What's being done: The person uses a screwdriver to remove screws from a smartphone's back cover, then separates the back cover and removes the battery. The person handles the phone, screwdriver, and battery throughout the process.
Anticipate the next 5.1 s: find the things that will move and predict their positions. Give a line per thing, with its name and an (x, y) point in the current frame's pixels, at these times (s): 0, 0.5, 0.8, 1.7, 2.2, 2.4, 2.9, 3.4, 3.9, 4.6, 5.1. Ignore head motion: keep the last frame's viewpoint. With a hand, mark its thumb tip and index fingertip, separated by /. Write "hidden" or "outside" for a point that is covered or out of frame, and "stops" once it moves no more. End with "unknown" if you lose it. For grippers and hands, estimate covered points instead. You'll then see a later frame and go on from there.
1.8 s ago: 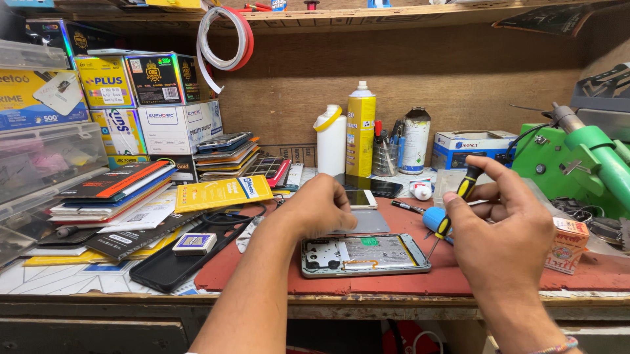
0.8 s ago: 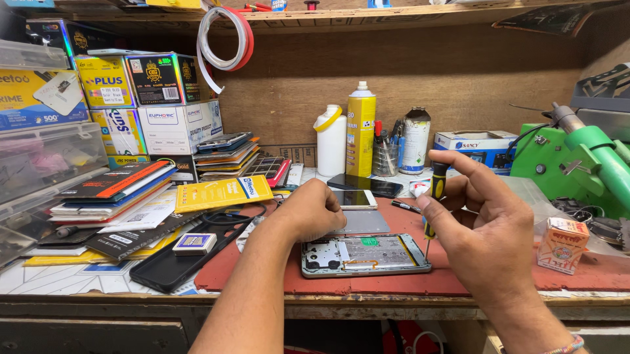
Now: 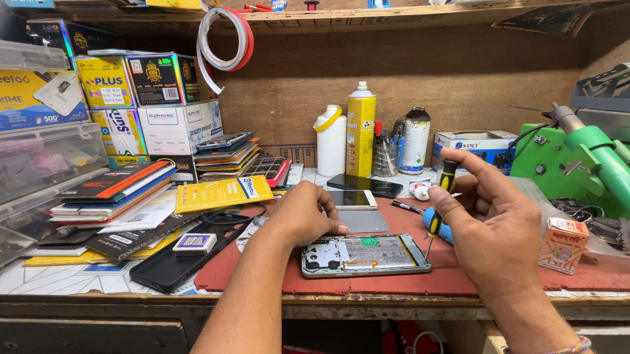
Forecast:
black and yellow screwdriver: (442, 200) (441, 200) (443, 199) (438, 203) (444, 201) (443, 201) (447, 203) (446, 201) (449, 201) (453, 205) (455, 200)
left hand: (346, 234)/(332, 221) (333, 209)/(329, 206) (342, 190)/(328, 196) (364, 206)/(361, 207) (363, 200)/(353, 203) (363, 202)/(353, 206) (404, 241)/(393, 228) (417, 265)/(420, 255) (416, 266)/(424, 256) (418, 264)/(425, 256) (350, 195)/(346, 197)
right hand: (433, 192)/(446, 153) (432, 193)/(441, 153) (435, 198)/(446, 147) (421, 204)/(436, 158) (425, 205)/(442, 155) (435, 211)/(450, 158) (427, 207)/(455, 155) (438, 211)/(462, 155) (442, 210)/(470, 157) (449, 207)/(478, 156) (441, 202)/(478, 157)

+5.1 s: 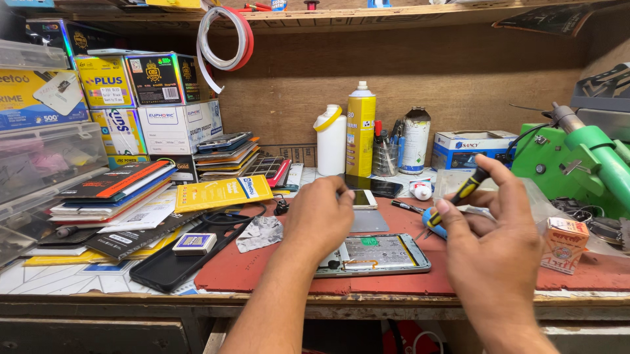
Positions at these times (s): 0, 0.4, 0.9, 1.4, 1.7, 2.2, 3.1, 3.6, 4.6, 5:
black and yellow screwdriver: (455, 200) (440, 197) (441, 195) (416, 188) (411, 182) (425, 191) stops
smartphone with its back cover off: (366, 255) (366, 255) (366, 255) (366, 255) (366, 255) (382, 259) (387, 259) stops
left hand: (350, 194)/(346, 197) (324, 209)/(330, 206) (319, 215)/(325, 212) (319, 218)/(327, 218) (313, 212)/(321, 211) (390, 236)/(392, 227) (391, 245)/(400, 235) (391, 244)/(400, 236) (388, 242)/(398, 234) (383, 243)/(401, 235)
right hand: (441, 201)/(479, 156) (428, 199)/(458, 155) (430, 201)/(457, 152) (401, 193)/(413, 149) (399, 184)/(408, 145) (423, 194)/(430, 148) (412, 194)/(422, 150) (407, 195)/(423, 154) (411, 194)/(421, 148) (417, 190)/(425, 142)

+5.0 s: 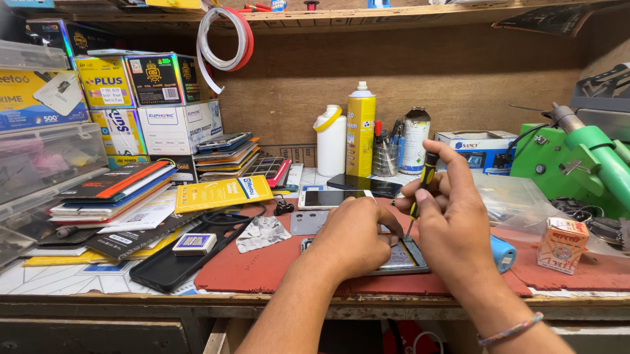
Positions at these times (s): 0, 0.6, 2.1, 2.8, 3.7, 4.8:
black and yellow screwdriver: (422, 189) (424, 189) (447, 199) hidden hidden hidden
smartphone with its back cover off: (390, 259) (390, 258) (365, 255) (356, 254) (365, 211) (386, 203)
left hand: (382, 242)/(400, 235) (385, 241)/(403, 234) (327, 217)/(335, 211) (349, 198)/(335, 206) (344, 157)/(349, 183) (338, 179)/(351, 161)
right hand: (416, 190)/(425, 142) (414, 194)/(430, 152) (441, 195)/(466, 179) (347, 252)/(358, 221) (364, 229)/(396, 217) (395, 189)/(382, 202)

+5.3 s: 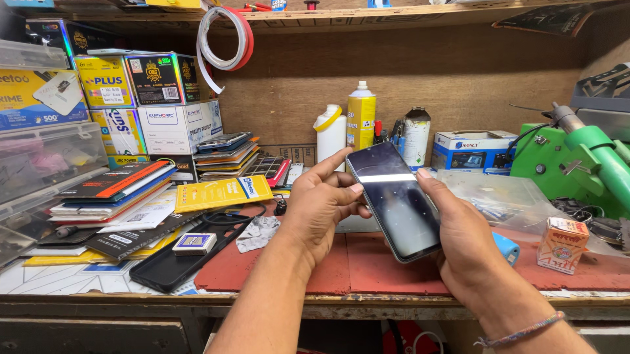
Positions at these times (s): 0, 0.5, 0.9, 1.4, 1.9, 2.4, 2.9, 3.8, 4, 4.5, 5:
left hand: (359, 188)/(353, 149) (357, 182)/(356, 149) (349, 168)/(357, 152) (351, 169)/(356, 152) (353, 167)/(357, 150) (355, 167)/(355, 151) (351, 176)/(352, 166) (339, 185)/(348, 167) (343, 185)/(349, 166) (346, 182)/(349, 164) (348, 181)/(348, 171)
right hand: (426, 177)/(399, 191) (419, 186)/(407, 192) (418, 189)/(407, 194) (422, 188)/(410, 197) (424, 190)/(413, 206) (423, 191)/(417, 206) (421, 197)/(410, 201) (420, 197)/(407, 202) (420, 197)/(408, 201) (420, 195)/(409, 199) (419, 198)/(408, 204)

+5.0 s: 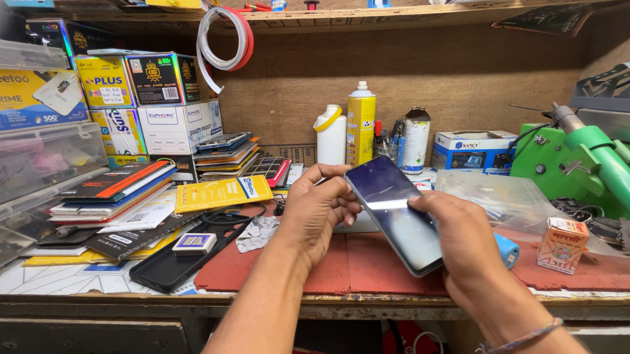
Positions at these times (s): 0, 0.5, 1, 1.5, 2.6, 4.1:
smartphone with its back cover off: (397, 214) (394, 218) (402, 210) (403, 209) (406, 207) (366, 216)
left hand: (349, 182)/(349, 171) (344, 185)/(345, 177) (352, 178)/(351, 159) (354, 177)/(350, 158) (358, 174)/(352, 154) (380, 169)/(368, 137)
right hand: (419, 199)/(408, 205) (414, 200)/(400, 209) (424, 195)/(414, 200) (425, 194)/(412, 201) (426, 194)/(425, 210) (386, 180)/(399, 156)

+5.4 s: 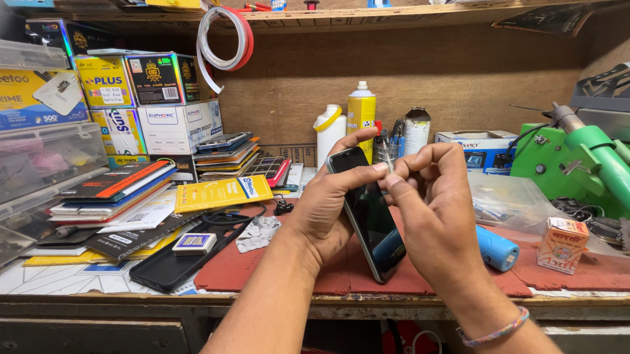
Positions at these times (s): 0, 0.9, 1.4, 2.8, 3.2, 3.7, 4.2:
smartphone with its back cover off: (368, 213) (374, 213) (397, 215) stops
left hand: (381, 168)/(375, 130) (361, 165)/(359, 135) (354, 167)/(366, 147) (358, 169)/(361, 151) (359, 179)/(360, 161) (345, 181)/(355, 166) (352, 184)/(359, 164)
right hand: (392, 179)/(415, 166) (381, 196)/(382, 174) (405, 191)/(383, 193) (402, 194)/(381, 191) (402, 192)/(405, 174) (400, 190)/(414, 171) (402, 191)/(410, 174)

